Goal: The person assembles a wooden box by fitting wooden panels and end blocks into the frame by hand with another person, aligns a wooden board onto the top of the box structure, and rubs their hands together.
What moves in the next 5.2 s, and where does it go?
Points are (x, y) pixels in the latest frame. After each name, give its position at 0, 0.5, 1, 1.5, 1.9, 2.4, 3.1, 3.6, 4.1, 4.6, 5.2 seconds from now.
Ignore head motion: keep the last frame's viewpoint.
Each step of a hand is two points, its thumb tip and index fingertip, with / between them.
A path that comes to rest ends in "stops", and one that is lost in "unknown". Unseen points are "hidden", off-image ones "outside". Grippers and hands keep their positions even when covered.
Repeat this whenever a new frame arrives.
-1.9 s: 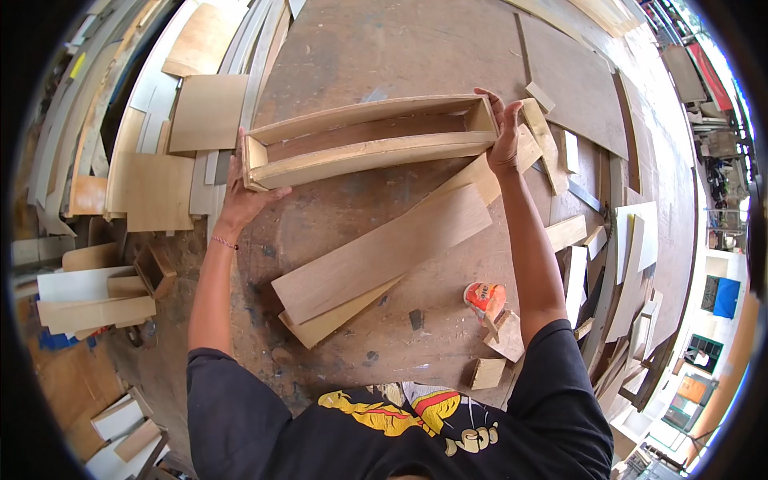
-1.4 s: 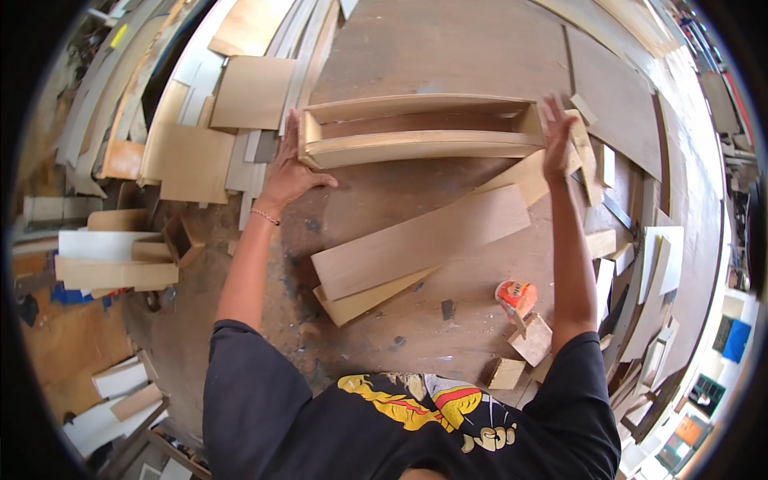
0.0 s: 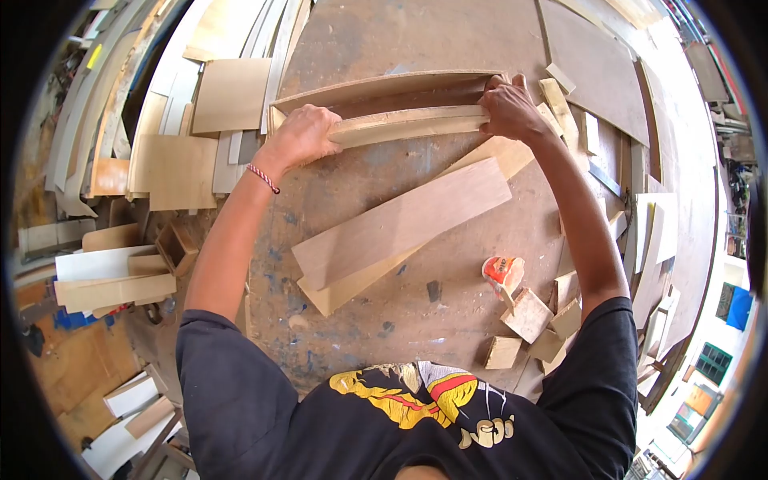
left hand: (335, 147)/(333, 130) (330, 142)/(326, 133) (326, 145)/(324, 137) (334, 145)/(343, 117) (402, 208)/(408, 159) (407, 275)/(404, 230) (388, 275)/(370, 217) (347, 231)/(320, 205) (282, 180)/(264, 148) (288, 176)/(259, 133) (286, 172)/(257, 133)
right hand: (488, 126)/(487, 113) (496, 127)/(491, 116) (494, 128)/(489, 115) (521, 122)/(488, 107) (507, 188)/(478, 166) (551, 265)/(541, 235) (421, 309)/(418, 288) (410, 275)/(417, 254) (313, 155)/(297, 123) (307, 145)/(298, 132) (305, 146)/(299, 132)

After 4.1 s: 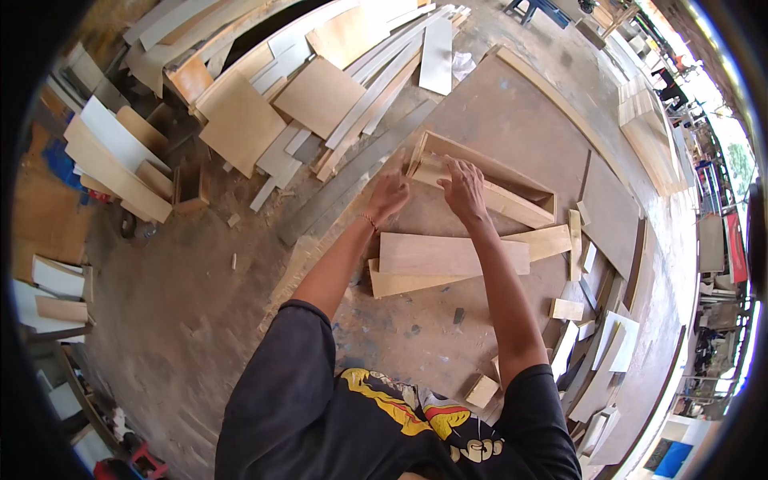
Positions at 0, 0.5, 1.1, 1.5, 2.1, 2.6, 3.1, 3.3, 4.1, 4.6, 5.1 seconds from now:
left hand: (401, 184)/(400, 155) (405, 184)/(409, 143) (403, 181)/(406, 143) (402, 182)/(406, 143) (404, 182)/(407, 144) (405, 181)/(408, 144) (404, 183)/(406, 144) (405, 181)/(406, 143) (408, 181)/(410, 143) (417, 178)/(408, 142) (421, 176)/(416, 144)
right hand: (442, 181)/(447, 156) (439, 173)/(439, 161) (437, 173)/(439, 162) (428, 179)/(438, 156) (424, 185)/(434, 131) (424, 183)/(432, 132) (423, 182)/(430, 133) (423, 182)/(430, 132) (425, 185)/(436, 129) (521, 165)/(532, 161) (531, 188)/(539, 186)

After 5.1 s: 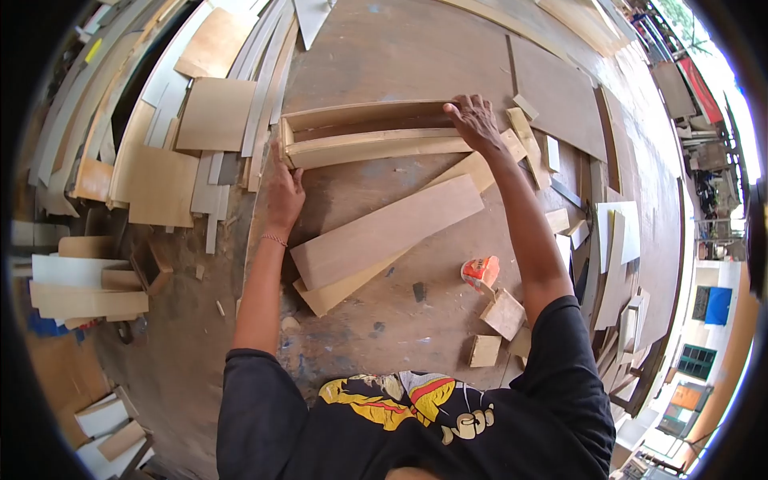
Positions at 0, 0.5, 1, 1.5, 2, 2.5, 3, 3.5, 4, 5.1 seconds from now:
long pinkish-brown plywood board: (389, 229) (389, 229) (389, 229) (411, 229) (434, 274) (432, 282) stops
orange glue pouch with spreader stick: (480, 271) (480, 271) (480, 271) (483, 258) (523, 253) stops
left hand: (300, 166)/(272, 139) (306, 176)/(260, 151) (395, 279)/(372, 220) (396, 299)/(374, 257) (432, 326)/(414, 296) (420, 348)/(424, 342) (402, 360)/(403, 354) (355, 272)/(345, 258) (393, 189)/(386, 169) unknown
right hand: (442, 110)/(453, 101) (487, 140)/(501, 122) (506, 285)/(520, 248) (479, 279)/(525, 256) (519, 283)/(546, 268) (455, 339)/(457, 328) (430, 344)/(428, 330) (475, 239)/(489, 224) (475, 157)/(496, 137) (478, 148)/(470, 140)

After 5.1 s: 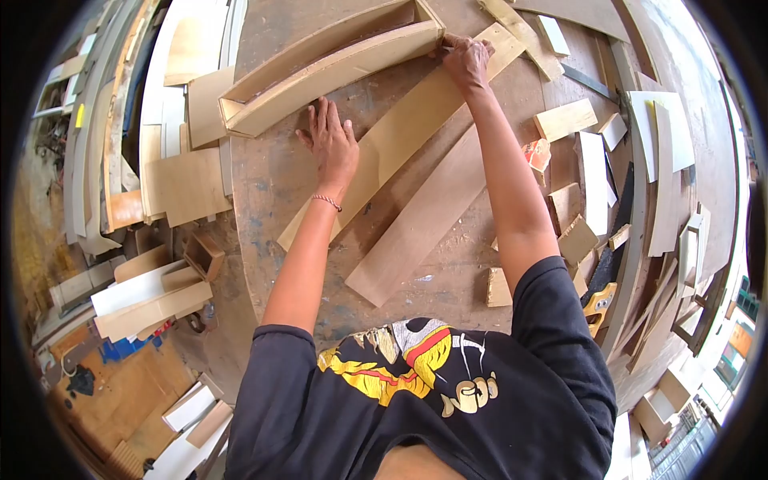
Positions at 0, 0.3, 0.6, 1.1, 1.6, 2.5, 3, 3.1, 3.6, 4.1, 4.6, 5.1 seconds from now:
right hand: (447, 46)/(437, 41) (432, 48)/(437, 44) (446, 47)/(435, 43) (441, 49)/(432, 37) (437, 48)/(433, 31) (433, 47)/(433, 35) (430, 48)/(431, 38) (431, 46)/(431, 38) (432, 49)/(432, 37) (443, 43)/(453, 23) outside/(438, 23) (431, 5)/(426, 18)

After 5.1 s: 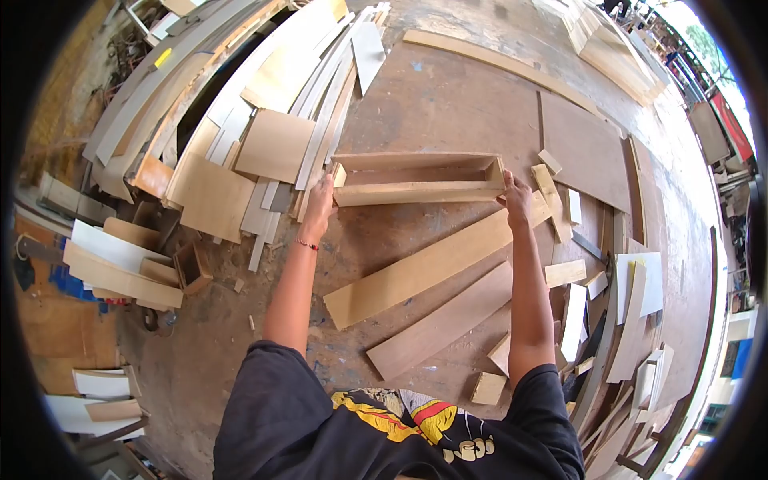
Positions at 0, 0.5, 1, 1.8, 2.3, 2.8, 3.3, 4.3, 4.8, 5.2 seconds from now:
light tan plywood side panel: (418, 192) (416, 198) (417, 215) stops
pinkish plywood side panel: (415, 162) (411, 174) (411, 174) (411, 174) (411, 174) (411, 174) (411, 174) (411, 174) (415, 185) (416, 186)
small square wooden end block: (338, 178) (332, 183) (336, 192) (340, 218) (340, 218) (340, 218) (340, 218) (330, 209) (388, 220) (410, 239)
small square wooden end block: (496, 173) (492, 178) (494, 191) (492, 204) stops
left hand: (329, 172)/(332, 173) (325, 185)/(324, 177) (332, 214)/(321, 200) (341, 313)/(328, 290) (291, 362)/(285, 340) (209, 363)/(209, 349) (219, 309)/(224, 296) (334, 183)/(350, 168) (357, 197)/(376, 183) (363, 199)/(384, 184)
right hand: (507, 169)/(498, 176) (507, 179)/(500, 181) (504, 207)/(505, 203) (406, 287)/(417, 270) (294, 343)/(297, 333) (255, 332)/(260, 326) (259, 331)/(263, 327) (321, 224)/(360, 218) (385, 234)/(418, 251) (413, 248)/(439, 273)

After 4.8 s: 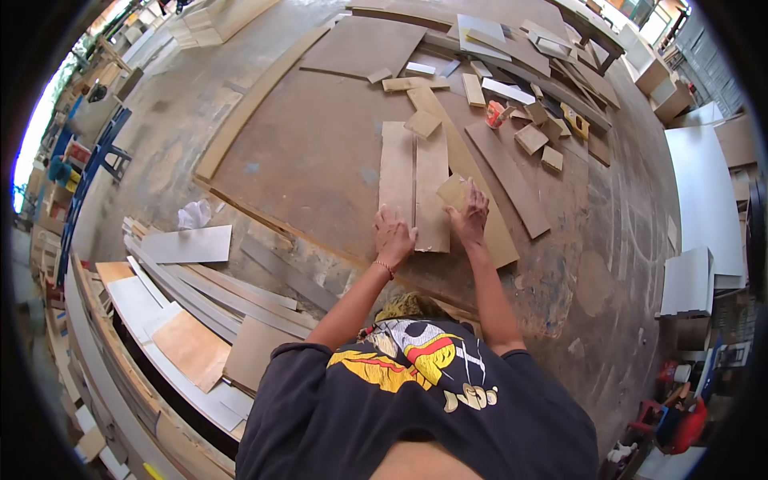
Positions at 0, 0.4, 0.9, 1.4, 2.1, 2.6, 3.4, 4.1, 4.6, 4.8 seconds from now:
pinkish plywood side panel: (397, 182) (396, 183) (396, 178) (388, 174) (367, 179) stops
small square wooden end block: (454, 192) (469, 177) (473, 171) stops
small square wooden end block: (422, 124) (422, 124) (423, 122) (446, 118) stops
left hand: (410, 229)/(399, 210) (409, 228)/(398, 206) (410, 231)/(393, 201) (392, 218)/(385, 194) (354, 209)/(353, 194) (398, 220)/(386, 204) (408, 213)/(395, 206) (413, 202)/(409, 204) (395, 202)/(390, 207) (396, 201)/(391, 206)
right hand: (446, 209)/(471, 179) (456, 191)/(483, 170) (417, 139)/(435, 118) (439, 130)/(462, 115) (414, 199)/(445, 169) (419, 200)/(449, 168) (424, 195)/(455, 166) (427, 195)/(454, 165) (423, 204)/(450, 172) (421, 207)/(444, 175)

